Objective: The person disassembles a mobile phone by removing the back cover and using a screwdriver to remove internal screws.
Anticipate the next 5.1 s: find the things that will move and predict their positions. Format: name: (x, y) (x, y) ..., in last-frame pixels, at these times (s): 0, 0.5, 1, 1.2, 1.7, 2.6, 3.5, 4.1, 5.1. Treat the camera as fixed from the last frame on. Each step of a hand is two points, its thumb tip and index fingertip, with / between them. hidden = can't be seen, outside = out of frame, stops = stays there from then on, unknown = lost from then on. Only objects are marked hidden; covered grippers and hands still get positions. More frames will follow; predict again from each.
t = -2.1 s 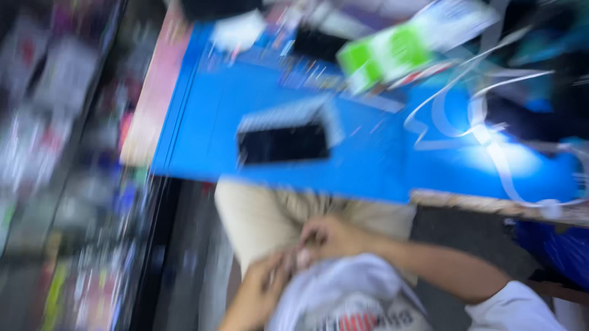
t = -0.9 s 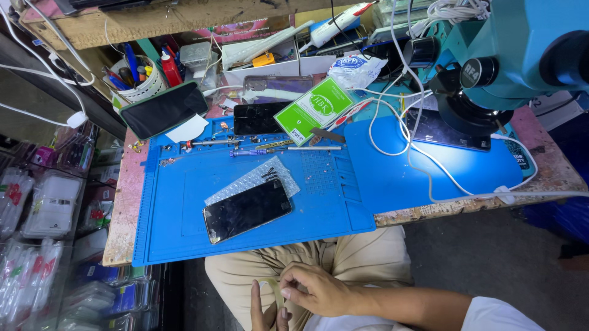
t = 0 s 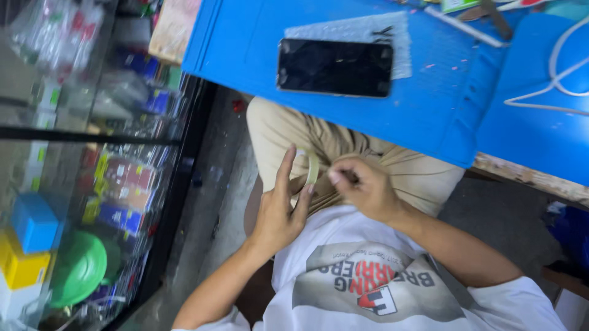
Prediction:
gold smartphone with black screen: (335, 68) (335, 68) (335, 68) (335, 68) (335, 68) (328, 71) (332, 72) (327, 68) (323, 68)
roll of clear tape: (305, 169) (295, 169) (298, 170) (298, 170) (310, 148) (299, 135) (294, 145) (301, 149) (306, 135)
left hand: (311, 189)/(288, 145) (317, 192)/(297, 152) (318, 190)/(298, 149) (316, 186)/(299, 148) (314, 160)/(297, 143) (301, 128)/(288, 113) (291, 166)/(291, 131) (306, 172)/(304, 130) (309, 123)/(299, 122)
right hand: (331, 178)/(332, 170) (327, 175)/(326, 167) (324, 176)/(329, 171) (327, 183)/(328, 174) (311, 110)/(319, 99) (326, 111)/(316, 66) (318, 117)/(311, 88) (319, 121)/(322, 117) (307, 86)/(315, 68)

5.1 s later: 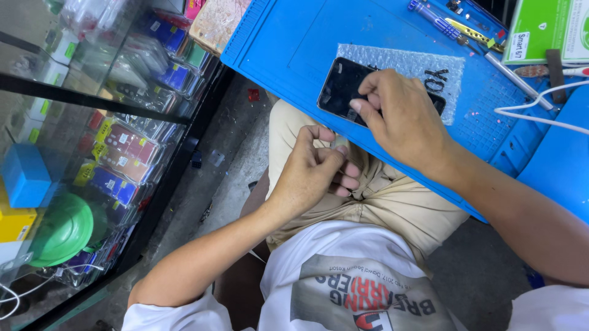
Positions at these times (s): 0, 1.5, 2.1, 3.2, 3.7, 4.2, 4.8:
gold smartphone with black screen: (375, 97) (388, 91) (378, 81) (396, 76) (403, 75) (408, 76) (395, 68)
roll of clear tape: (337, 156) (344, 141) (347, 134) (364, 104) (375, 108) (372, 107) (370, 107)
flat metal cutter blade: (556, 76) (556, 76) (556, 76) (558, 58) hidden hidden (529, 43)
left hand: (343, 147)/(332, 141) (360, 91)/(376, 106) (366, 79)/(350, 95) (371, 81)/(357, 37) (377, 80)/(371, 39) (374, 87)/(371, 36) (371, 95)/(372, 41)
right hand: (352, 108)/(365, 92) (386, 107)/(387, 79) (376, 80)/(392, 86) (556, 84)/(574, 73) (416, 102)/(426, 90) (420, 110)/(422, 93) (387, 66)/(416, 67)

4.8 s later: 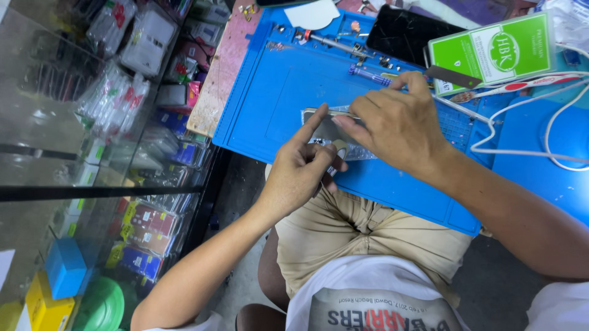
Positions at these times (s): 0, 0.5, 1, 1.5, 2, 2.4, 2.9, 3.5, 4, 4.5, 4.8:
gold smartphone with black screen: (348, 121) (357, 128) (322, 131) (322, 133) (322, 133) (322, 133) (322, 133) (323, 134) (337, 124) (335, 119) (334, 116)
roll of clear tape: (334, 156) (319, 192) (321, 221) (335, 226) (347, 226) (344, 205) (341, 203) (330, 202) (342, 172) (325, 182) (330, 179)
left hand: (331, 148)/(323, 107) (305, 171)/(310, 145) (318, 235)/(322, 203) (349, 249)/(347, 217) (345, 245)/(339, 212) (344, 199)/(339, 189) (341, 194)/(336, 182) (336, 174)/(347, 163) (344, 140)/(361, 151) (355, 132)/(365, 143) (357, 126)/(364, 142)
right hand: (338, 123)/(361, 119) (371, 139)/(373, 126) (341, 179)/(343, 153) (358, 237)/(357, 220) (360, 211)/(360, 203) (351, 156)/(354, 147) (345, 154)/(349, 147) (356, 160)/(348, 142) (362, 141)/(358, 125) (365, 136)/(357, 117) (359, 130)/(359, 124)

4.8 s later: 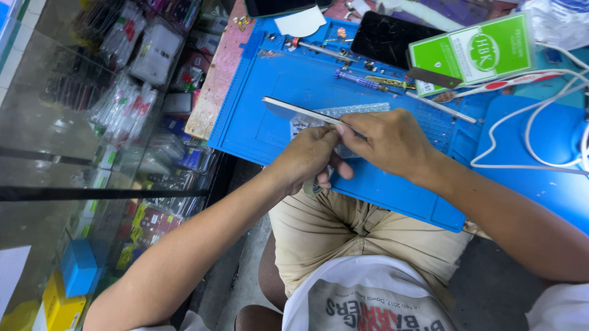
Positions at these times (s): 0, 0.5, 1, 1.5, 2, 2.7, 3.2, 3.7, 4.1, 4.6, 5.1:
gold smartphone with black screen: (318, 118) (317, 114) (314, 112) (315, 111) (312, 110) (315, 101) (339, 145) (348, 141) (348, 141) (348, 141) (340, 128)
roll of clear tape: (317, 179) (334, 152) (333, 150) (330, 150) (329, 151) (315, 182) (296, 222) (321, 225) (326, 229) (326, 232) (311, 187)
flat metal cutter blade: (434, 78) (416, 69) (404, 90) (397, 134) (427, 117) stops
left hand: (340, 126)/(349, 142) (329, 133)/(326, 102) (328, 131)/(325, 102) (328, 131)/(326, 100) (326, 134)/(326, 100) (302, 152)/(310, 129) (291, 217)/(303, 190) (318, 238)/(322, 207) (335, 249)/(334, 217) (334, 249)/(332, 216) (320, 181)/(300, 153)
right hand: (341, 130)/(342, 124) (415, 78)/(421, 64) (408, 104)/(422, 100) (395, 143)/(399, 136) (341, 122)/(348, 117) (307, 106)/(301, 80) (387, 143)/(364, 138) (401, 167)/(389, 142) (341, 236)/(343, 218) (343, 228)/(348, 223) (334, 143)/(340, 143)

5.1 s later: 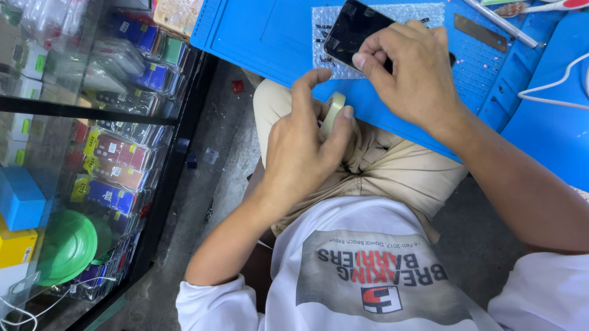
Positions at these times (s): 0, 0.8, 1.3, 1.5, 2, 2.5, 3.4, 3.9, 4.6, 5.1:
gold smartphone with black screen: (379, 39) (395, 49) (383, 41) (392, 32) (390, 23) (382, 15) (421, 19) (421, 18) (406, 11) (354, 45)
roll of clear tape: (332, 120) (319, 131) (331, 110) (340, 102) (335, 91) (366, 75) (370, 49) (368, 45) (360, 40) (312, 139)
flat metal cutter blade: (480, 32) (480, 32) (480, 32) (480, 32) (480, 32) (480, 32) (465, 38) (475, 21) outside outside
left hand: (347, 113)/(322, 70) (342, 89)/(344, 77) (354, 53)/(367, 72) (357, 51)/(374, 66) (371, 27)/(375, 49) (373, 35)/(349, 22) (370, 21)/outside (376, 24)/outside (371, 36)/outside (306, 141)/(312, 111)
right hand: (361, 63)/(368, 64) (373, 85)/(377, 32) (387, 65)/(382, 25) (392, 60)/(390, 3) (391, 40)/(387, 7) (378, 32)/(390, 27) (480, 58)/(498, 55) (432, 47)/(446, 38) (384, 18)/outside (368, 85)/(382, 65)

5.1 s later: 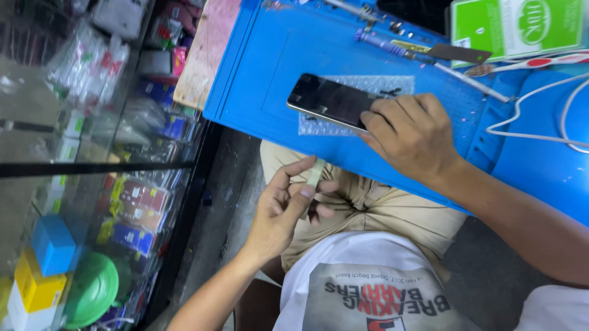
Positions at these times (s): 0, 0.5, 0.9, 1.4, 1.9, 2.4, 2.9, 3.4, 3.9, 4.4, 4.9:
gold smartphone with black screen: (342, 104) (331, 103) (331, 103) (331, 103) (331, 103) (327, 102) (339, 106) (357, 92) (354, 91) (353, 84) (355, 84)
roll of clear tape: (312, 182) (325, 208) (332, 210) (331, 207) (331, 190) (333, 184) (315, 187) (339, 140) (327, 161) (353, 129) (349, 131)
flat metal cutter blade: (458, 53) (458, 53) (458, 53) (458, 53) (458, 53) (458, 53) (458, 53) (458, 53) (458, 53) (443, 51) (379, 85)
left hand: (306, 185)/(311, 157) (336, 223)/(334, 195) (341, 225)/(342, 197) (341, 223)/(342, 194) (334, 194)/(327, 176) (336, 174)/(326, 160) (326, 165)/(333, 139) (350, 114)/(362, 114) (355, 101)/(348, 112) (353, 105)/(346, 65) (353, 103)/(347, 61)
right hand: (359, 133)/(369, 117) (343, 215)/(343, 199) (349, 207)/(353, 196) (350, 205)/(352, 196) (354, 141)/(364, 131) (345, 128)/(356, 105) (363, 138)/(352, 112) (377, 118)/(369, 86) (364, 108)/(365, 95) (460, 59)/(470, 35) (399, 111)/(413, 95)

